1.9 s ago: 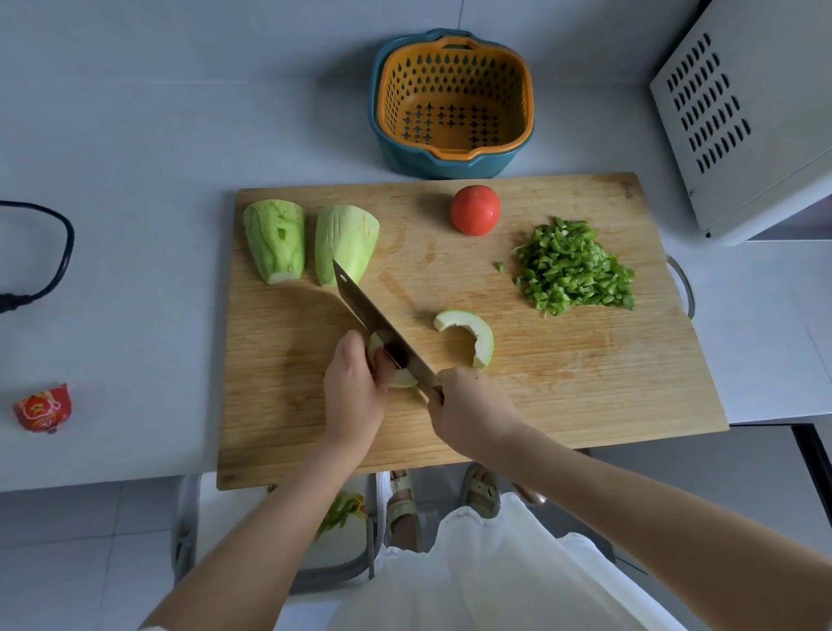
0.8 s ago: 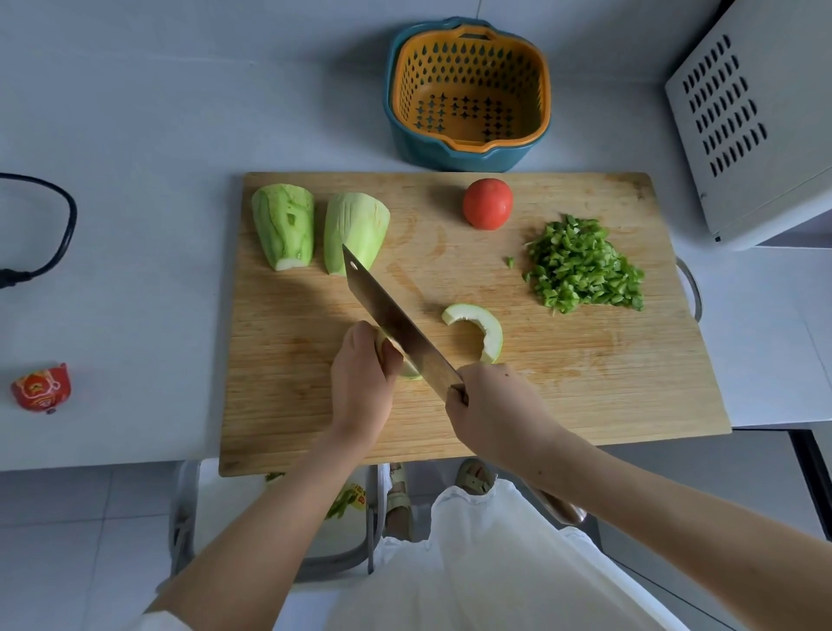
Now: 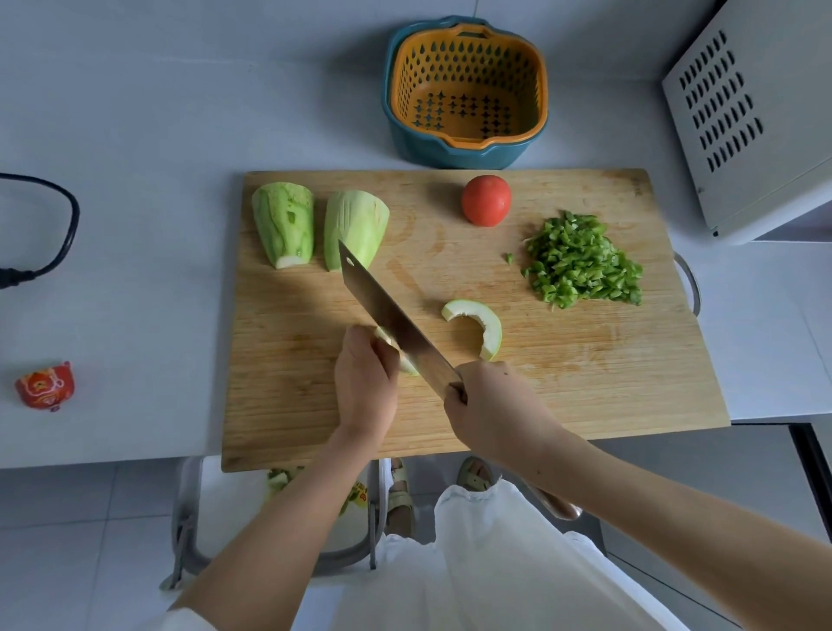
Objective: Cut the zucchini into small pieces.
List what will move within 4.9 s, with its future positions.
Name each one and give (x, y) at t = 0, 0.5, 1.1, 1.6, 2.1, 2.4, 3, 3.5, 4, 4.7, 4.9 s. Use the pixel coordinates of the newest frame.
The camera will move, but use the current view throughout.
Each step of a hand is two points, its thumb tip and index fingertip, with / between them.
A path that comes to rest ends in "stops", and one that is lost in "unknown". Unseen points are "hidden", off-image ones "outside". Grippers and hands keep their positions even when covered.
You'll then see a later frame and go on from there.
steel cleaver with wooden handle: (413, 342) (406, 331) (389, 334) (403, 342) (400, 344) (391, 333) (395, 339) (396, 329) (399, 338) (383, 327) (384, 335)
right hand: (454, 380)/(468, 407) (442, 372)/(451, 398) (432, 378)/(437, 398) (446, 383)/(459, 410) (442, 385)/(452, 405) (429, 380)/(430, 402) (435, 382)/(441, 404) (427, 373)/(438, 403) (436, 379)/(437, 403) (409, 371)/(417, 399) (422, 387)/(440, 410)

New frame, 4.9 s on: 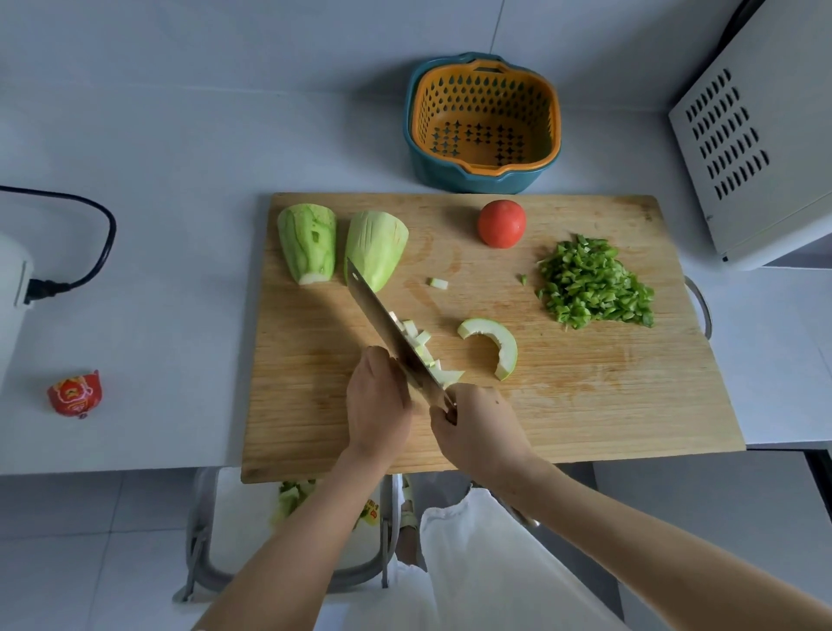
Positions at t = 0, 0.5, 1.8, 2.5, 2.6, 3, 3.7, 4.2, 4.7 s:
steel cleaver with wooden handle: (404, 351) (394, 350) (446, 383) (436, 386) (438, 385) (466, 390) (450, 415) (511, 365) (507, 376)
pile of diced zucchini: (422, 351) (422, 351) (422, 371) (415, 365) (414, 364) (399, 338) (360, 362) stops
left hand: (387, 364)/(397, 371) (378, 363)/(386, 371) (379, 328)/(374, 316) (468, 348)/(472, 318) (465, 343)/(468, 321) (407, 327)/(402, 329) (488, 338)/(492, 329) (344, 323)/(347, 310) (376, 341)/(361, 327)
right hand: (440, 403)/(459, 426) (433, 422)/(439, 423) (470, 415)/(481, 378) (522, 453)/(498, 427) (525, 453)/(502, 426) (565, 452)/(546, 422) (537, 407)/(537, 402) (589, 396)/(606, 372) (588, 426)/(573, 403)

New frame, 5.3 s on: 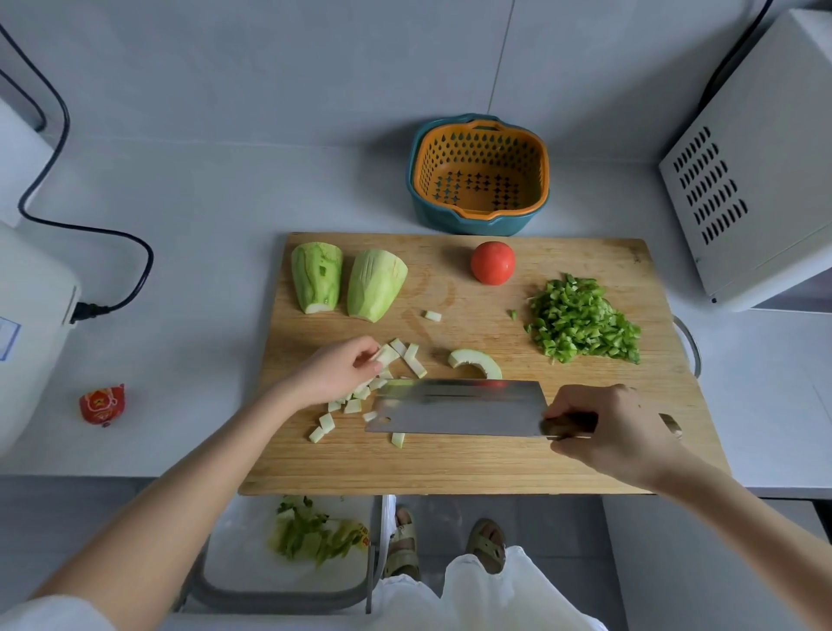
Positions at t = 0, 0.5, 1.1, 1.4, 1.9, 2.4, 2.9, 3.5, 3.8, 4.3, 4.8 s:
steel cleaver with wooden handle: (481, 409) (499, 409) (526, 388) (539, 371) (549, 347) (541, 330) (521, 320) (505, 326) stops
pile of diced zucchini: (356, 388) (357, 385) (366, 384) (372, 382) (422, 377) stops
left hand: (384, 364)/(376, 371) (358, 356)/(352, 354) (378, 367)/(363, 345) (381, 368)/(360, 358) (380, 341)/(366, 358) (390, 347)/(370, 342) (408, 361)/(423, 347) (435, 399)/(434, 380) (438, 409)/(436, 402) (398, 380)/(388, 370) (400, 369)/(396, 352)
right hand: (556, 449)/(545, 428) (577, 447)/(565, 425) (597, 438)/(593, 415) (600, 428)/(597, 403) (597, 410)/(604, 382) (582, 391)/(593, 363) (558, 376)/(568, 349) (550, 379)/(554, 353) stops

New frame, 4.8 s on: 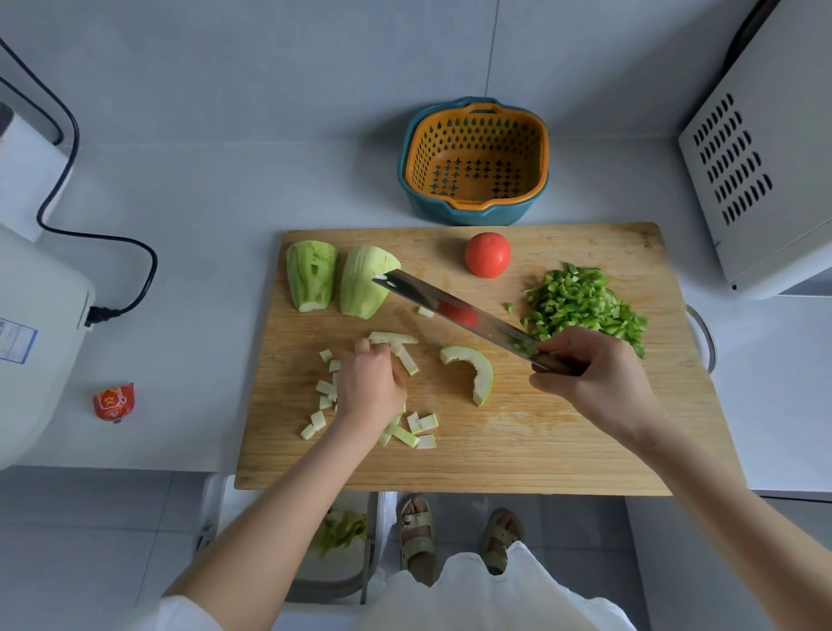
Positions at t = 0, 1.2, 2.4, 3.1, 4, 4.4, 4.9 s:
steel cleaver with wooden handle: (485, 327) (469, 325) (481, 309) (457, 367) (455, 367) (430, 380) (427, 391)
bunch of zucchini strips: (395, 350) (389, 355) (396, 349) (404, 361) (414, 365) stops
left hand: (390, 366)/(388, 348) (373, 369)/(375, 357) (377, 332)/(378, 305) (403, 368)/(413, 339) (413, 383)/(400, 351) (407, 379)/(399, 372) (400, 382)/(395, 380)
right hand: (530, 382)/(533, 356) (511, 384)/(518, 358) (524, 370)/(530, 343) (478, 409)/(487, 402) (486, 414)/(481, 417) (463, 416)/(468, 427) (462, 428)/(469, 441)

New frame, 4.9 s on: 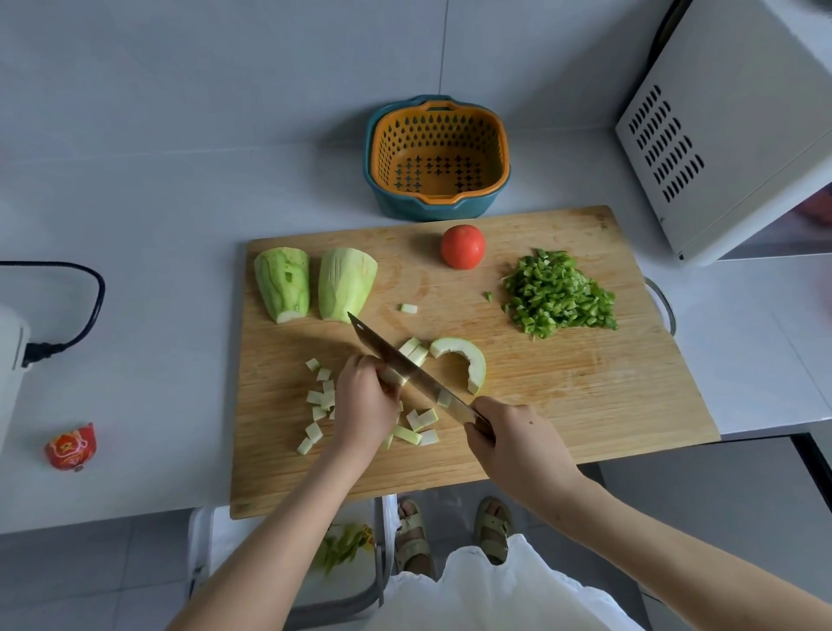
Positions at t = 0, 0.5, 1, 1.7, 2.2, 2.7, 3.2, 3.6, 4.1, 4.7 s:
steel cleaver with wooden handle: (429, 385) (463, 367) (511, 336) (523, 326) (554, 361) (540, 381) (525, 378) (505, 386) (505, 381) (497, 378)
curved zucchini slice: (472, 353) (472, 353) (472, 353) (472, 353) (474, 363) (464, 387) (477, 402) stops
pile of diced zucchini: (321, 401) (321, 401) (321, 401) (336, 392) stops
left hand: (394, 381)/(388, 380) (396, 379)/(385, 348) (424, 390)/(423, 398) (376, 369)/(363, 370) (460, 369)/(455, 357) (473, 366)/(457, 358) (464, 378)/(457, 392) (465, 385)/(457, 388) (466, 389)/(464, 385) (466, 389)/(465, 385)
right hand: (469, 416)/(477, 428) (509, 415)/(530, 440) (553, 385)/(561, 405) (567, 375)/(578, 396) (600, 406)/(609, 428) (588, 411)/(597, 422) (570, 400)/(594, 428) (561, 405)/(575, 424) (560, 406)/(578, 423) (548, 400)/(563, 419)

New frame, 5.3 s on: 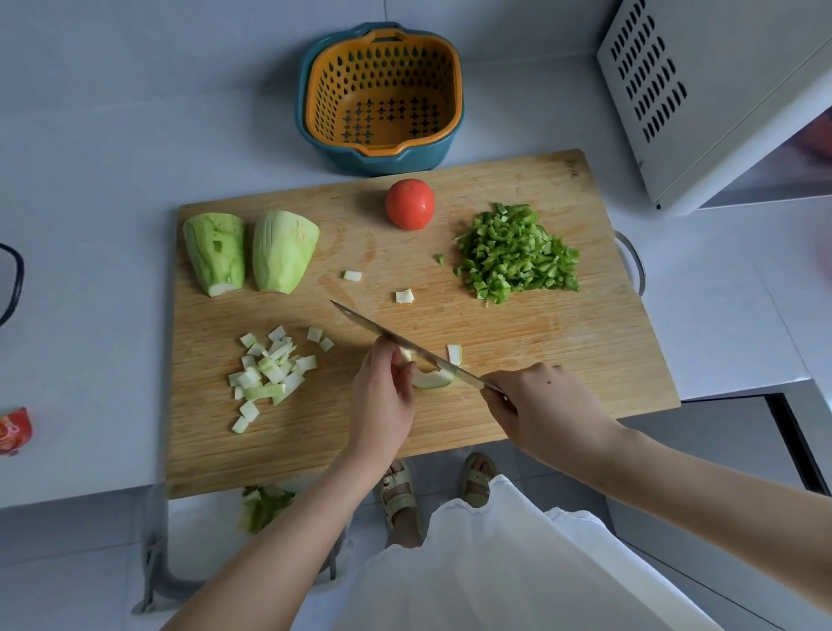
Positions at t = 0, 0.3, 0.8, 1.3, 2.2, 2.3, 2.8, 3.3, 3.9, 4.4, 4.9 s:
steel cleaver with wooden handle: (430, 358) (420, 360) (423, 362) (425, 358) (422, 354) (421, 357) (414, 357) (420, 356) (415, 353) (421, 346) (406, 348)
left hand: (404, 365)/(401, 362) (405, 366)/(400, 363) (404, 362)/(398, 368) (400, 367)/(400, 369) (410, 362)/(401, 366) (410, 362)/(402, 367) (410, 362)/(404, 366) (411, 363)/(404, 371) (419, 364)/(405, 364) (407, 350)/(395, 342) (399, 356)/(402, 359)
right hand: (485, 378)/(497, 400) (470, 376)/(472, 386) (479, 381)/(489, 404) (478, 380)/(489, 402) (475, 373)/(492, 395) (474, 372)/(483, 394) (469, 369)/(471, 380) (480, 369)/(481, 385) (468, 366)/(479, 384) (472, 368)/(489, 393) (458, 374)/(470, 393)

